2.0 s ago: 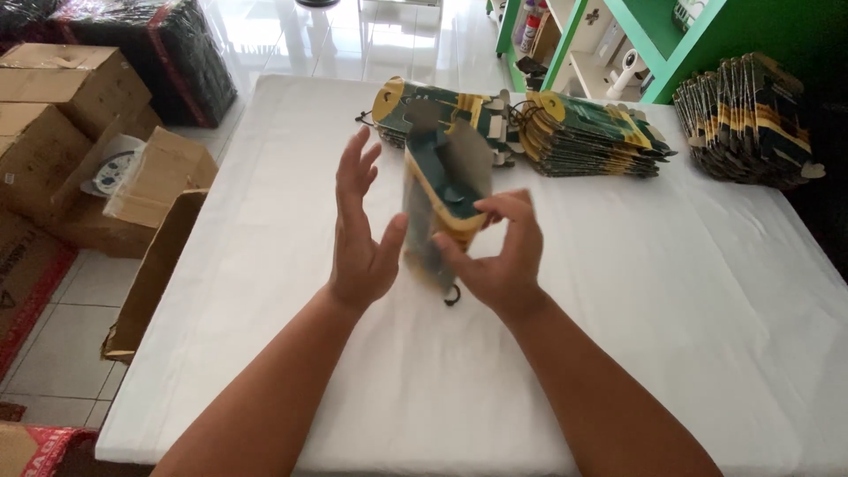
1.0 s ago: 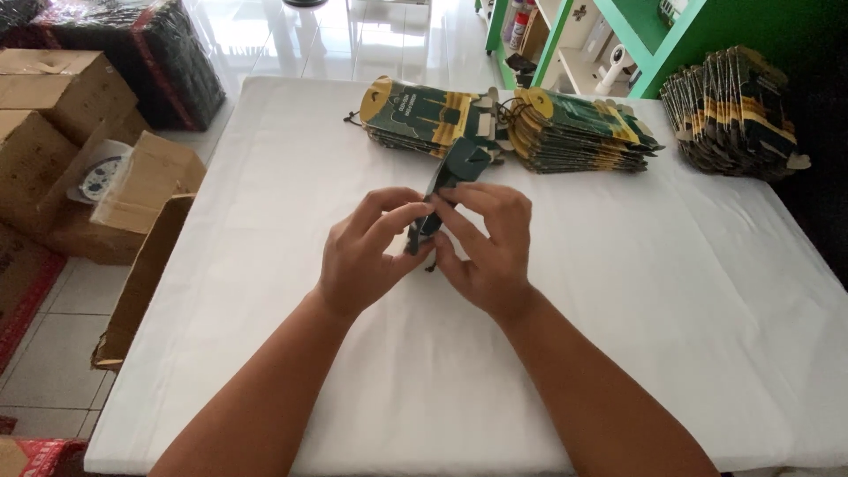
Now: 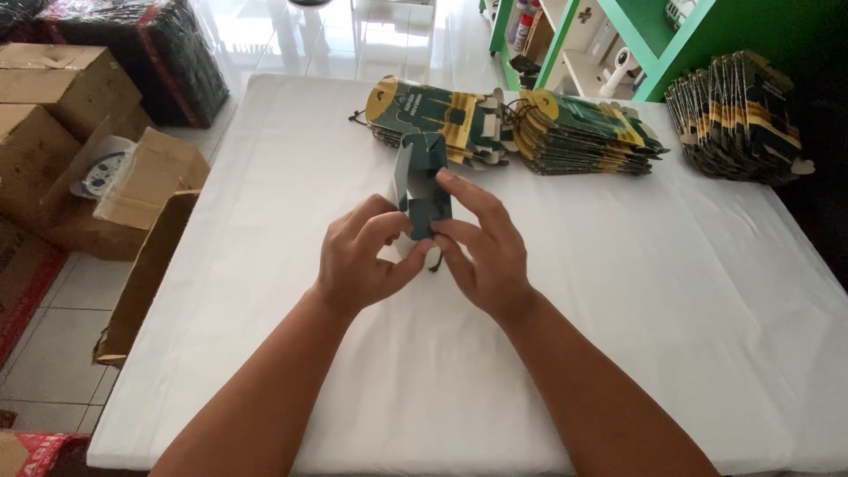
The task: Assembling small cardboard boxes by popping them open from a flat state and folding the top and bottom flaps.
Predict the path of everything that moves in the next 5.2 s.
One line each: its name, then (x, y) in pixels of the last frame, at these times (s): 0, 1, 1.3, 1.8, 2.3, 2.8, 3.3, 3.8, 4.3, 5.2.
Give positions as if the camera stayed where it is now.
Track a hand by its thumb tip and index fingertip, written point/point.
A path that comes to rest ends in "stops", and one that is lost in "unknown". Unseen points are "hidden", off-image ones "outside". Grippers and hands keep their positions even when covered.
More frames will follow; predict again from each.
green and yellow cardboard gift box: (424, 196) (427, 183) (439, 197) (451, 213) (447, 214) (448, 214) (430, 207) (427, 213) (412, 206) (424, 184)
left hand: (426, 240)/(413, 230) (408, 206)/(388, 181) (413, 215)/(410, 190) (426, 230)/(430, 199) (430, 237)/(407, 233) (428, 238)/(407, 234) (437, 230)/(430, 204) (437, 235)/(438, 211) (421, 217)/(418, 208) (393, 200)/(383, 177)
right hand: (433, 236)/(434, 228) (474, 228)/(461, 180) (464, 213)/(470, 203) (430, 219)/(452, 218) (440, 218)/(455, 226) (441, 225)/(454, 226) (459, 215)/(444, 187) (446, 211)/(448, 202) (428, 231)/(431, 201) (453, 203)/(460, 176)

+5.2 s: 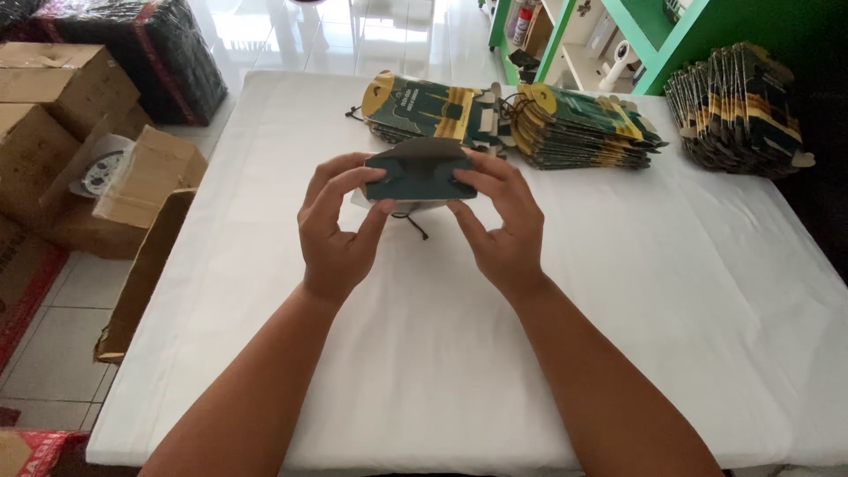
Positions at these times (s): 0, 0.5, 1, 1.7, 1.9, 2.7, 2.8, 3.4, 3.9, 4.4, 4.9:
green and yellow cardboard gift box: (420, 179) (411, 189) (421, 200) (426, 206) (414, 196) (437, 207) (437, 206) (434, 204) (425, 186) (425, 204) (426, 213)
left hand: (389, 196)/(378, 173) (379, 190)/(344, 159) (447, 257)/(415, 189) (440, 255)/(422, 208) (435, 244)/(408, 203) (440, 255)/(422, 222) (442, 254)/(423, 222) (443, 254)/(421, 219) (445, 242)/(408, 165) (425, 231)/(399, 186) (430, 248)/(408, 201)
right hand: (449, 198)/(456, 171) (412, 235)/(454, 183) (447, 262)/(436, 193) (447, 216)/(457, 181) (438, 226)/(445, 190) (441, 212)/(460, 198) (444, 210)/(463, 199) (443, 211)/(461, 194) (425, 227)/(463, 171) (446, 220)/(467, 166) (438, 243)/(454, 193)

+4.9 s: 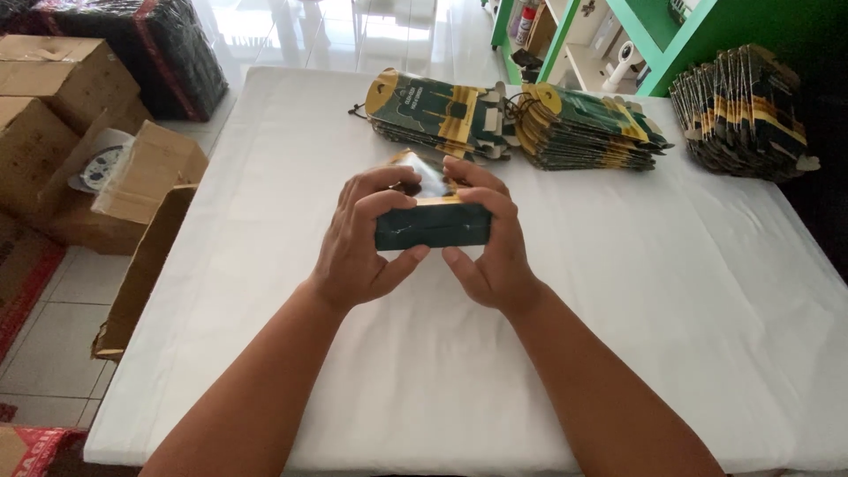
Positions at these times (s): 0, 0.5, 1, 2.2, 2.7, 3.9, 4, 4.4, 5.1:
green and yellow cardboard gift box: (431, 212) (431, 213) (432, 212) (448, 153) (449, 198) (397, 185) (396, 185) (406, 189) (434, 209)
left hand: (434, 247)/(412, 200) (433, 245)/(413, 202) (445, 248)/(415, 196) (415, 195)/(360, 153) (437, 218)/(368, 137) (439, 230)/(353, 133) (439, 232)/(354, 132) (443, 236)/(365, 135) (446, 254)/(413, 154)
right hand: (442, 242)/(459, 192) (439, 240)/(462, 199) (445, 240)/(463, 199) (490, 174)/(519, 156) (468, 186)/(510, 149) (442, 201)/(448, 199) (442, 199)/(447, 201) (454, 197)/(459, 199) (486, 217)/(468, 215)

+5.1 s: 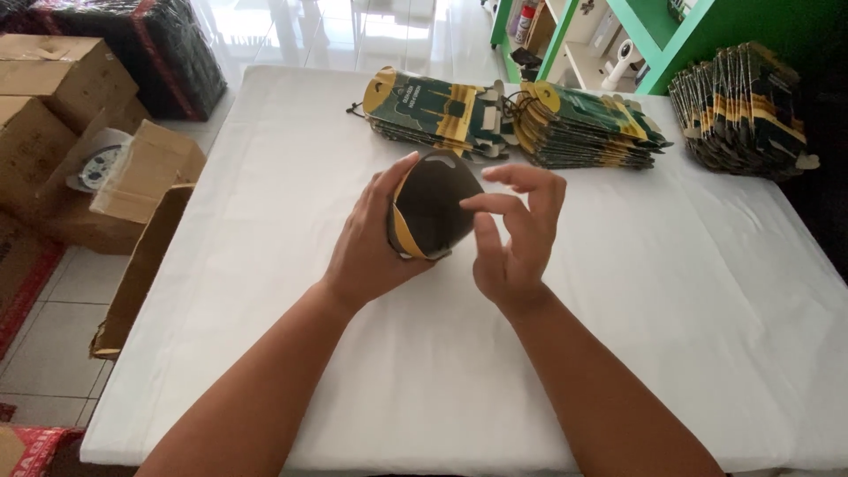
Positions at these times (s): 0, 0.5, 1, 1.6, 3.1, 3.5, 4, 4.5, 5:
left hand: (445, 253)/(411, 152) (461, 250)/(393, 135) (422, 214)/(404, 161) (412, 205)/(403, 183) (411, 208)/(399, 191) (410, 208)/(399, 191) (408, 205)/(387, 154) (404, 205)/(405, 197) (405, 199)/(412, 195)
right hand: (484, 215)/(466, 214) (468, 196)/(470, 180) (462, 192)/(461, 180) (443, 213)/(461, 175) (443, 213)/(467, 171) (443, 215)/(467, 173) (446, 211)/(475, 156) (446, 209)/(484, 189) (404, 231)/(420, 169)

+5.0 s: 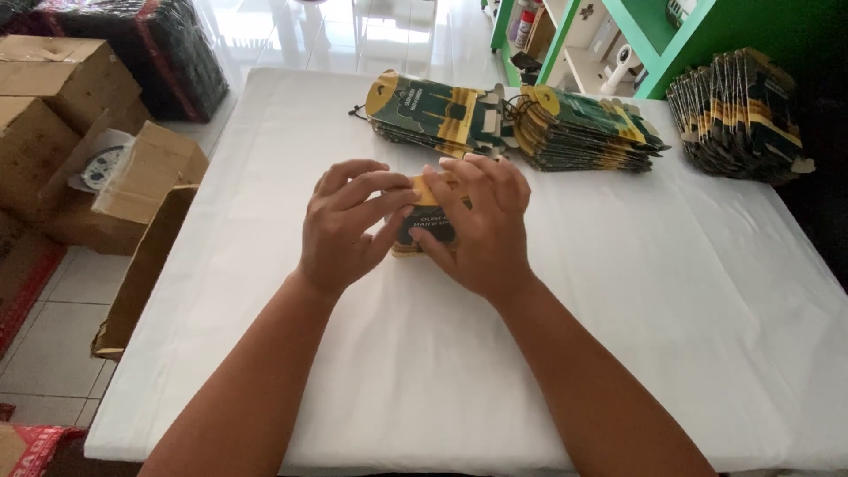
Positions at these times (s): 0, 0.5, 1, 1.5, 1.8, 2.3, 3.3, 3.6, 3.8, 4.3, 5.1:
green and yellow cardboard gift box: (427, 216) (438, 213) (434, 210) (399, 163) (156, 131) (140, 298) hidden hidden hidden hidden hidden
green and yellow cardboard gift box: (586, 115) (586, 115) (586, 115) (586, 115) (586, 115) (586, 115) (582, 117) (589, 115) (582, 117) (581, 118) (406, 178)
left hand: (408, 200)/(415, 195) (408, 200)/(413, 196) (425, 218)/(409, 176) (390, 220)/(369, 180) (155, 197)/(115, 167) (58, 215)/(74, 222) (445, 232)/(438, 218) (443, 230)/(434, 217) (442, 228)/(434, 216) (442, 228)/(434, 216) (393, 178)/(386, 166)
right hand: (406, 231)/(422, 170) (466, 200)/(466, 169) (468, 196)/(467, 164) (432, 221)/(474, 144) (441, 226)/(458, 161) (444, 238)/(458, 175) (578, 133)/(582, 117) (594, 145)/(588, 138) (590, 140)/(588, 141) (631, 108)/(630, 111) (463, 218)/(476, 152)

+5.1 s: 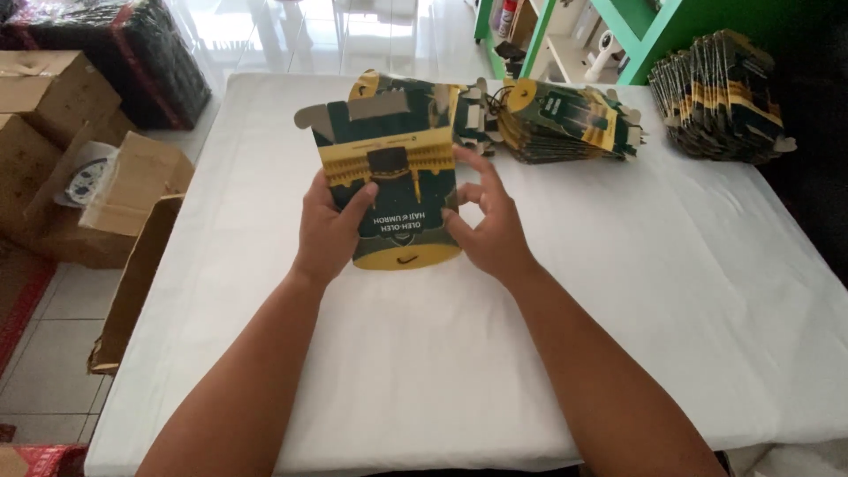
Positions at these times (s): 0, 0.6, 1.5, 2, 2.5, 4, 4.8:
green and yellow cardboard gift box: (391, 179) (418, 210) (417, 213) (423, 227) (414, 222) (414, 209) (419, 212)
left hand: (375, 182)/(367, 171) (432, 248)/(384, 157) (437, 263)/(329, 155) (393, 237)/(401, 224) (379, 221)/(382, 210) (404, 245)/(406, 223) (411, 249)/(413, 232)
right hand: (447, 218)/(456, 152) (427, 229)/(452, 155) (439, 226)/(434, 189) (435, 236)/(412, 227) (453, 228)/(442, 215) (418, 251)/(418, 226) (417, 248)/(429, 223)

